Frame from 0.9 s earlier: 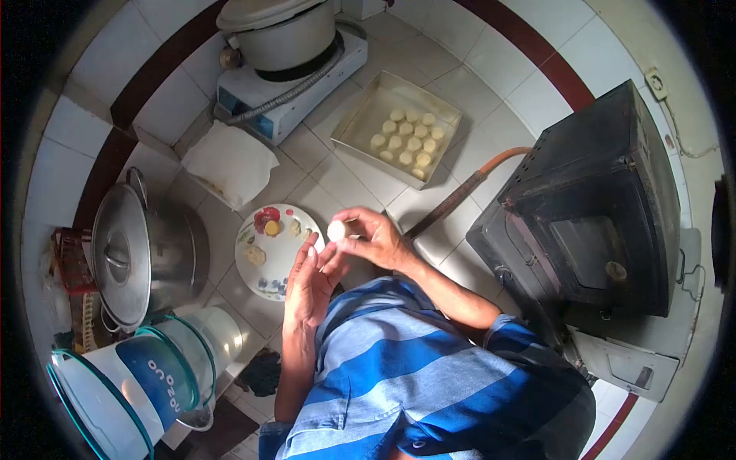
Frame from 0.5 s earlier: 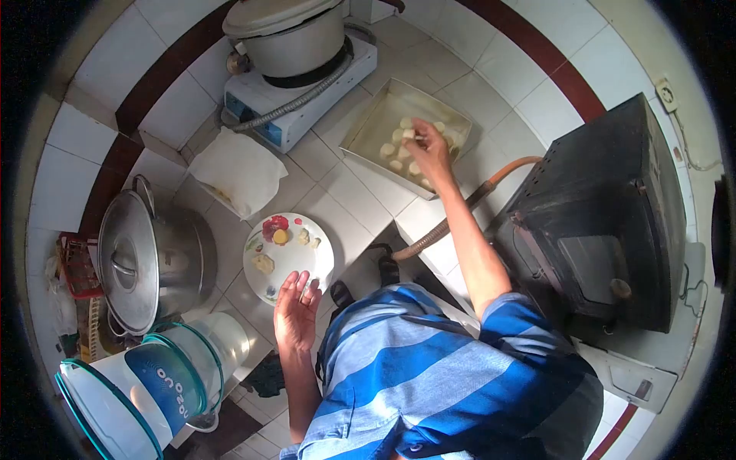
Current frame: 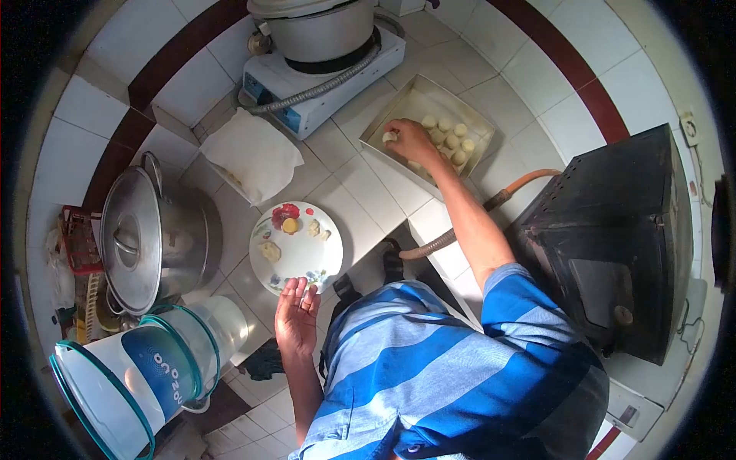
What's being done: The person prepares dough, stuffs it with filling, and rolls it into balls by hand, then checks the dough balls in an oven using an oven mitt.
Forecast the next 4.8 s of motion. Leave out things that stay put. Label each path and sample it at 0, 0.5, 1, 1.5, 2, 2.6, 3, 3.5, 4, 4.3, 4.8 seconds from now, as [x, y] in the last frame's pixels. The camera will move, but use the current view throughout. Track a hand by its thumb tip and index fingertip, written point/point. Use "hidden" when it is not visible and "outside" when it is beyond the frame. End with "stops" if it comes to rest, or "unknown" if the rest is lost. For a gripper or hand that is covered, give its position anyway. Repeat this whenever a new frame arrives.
small piece of pale dough: [313, 228] [313, 228] [313, 228] [296, 246] [297, 265] stops
tiny pinch of dough: hidden hidden hidden hidden hidden hidden [269, 247] [301, 264] hidden hidden hidden
left hand: [286, 292]/[294, 281] [281, 296]/[287, 283] [266, 297]/[272, 286] [274, 295]/[272, 284] [310, 288]/[291, 270] [273, 278]/[255, 267] [271, 254]/[264, 251] [263, 260]/[254, 249] [309, 284]/[293, 264] stops
right hand: [388, 142]/[387, 128] [381, 140]/[378, 125] [317, 222]/[311, 220] [298, 249]/[292, 241] [311, 258]/[301, 249] [264, 250]/[262, 246] [269, 247]/[270, 242] [308, 266]/[298, 260] [320, 274]/[298, 263] stops

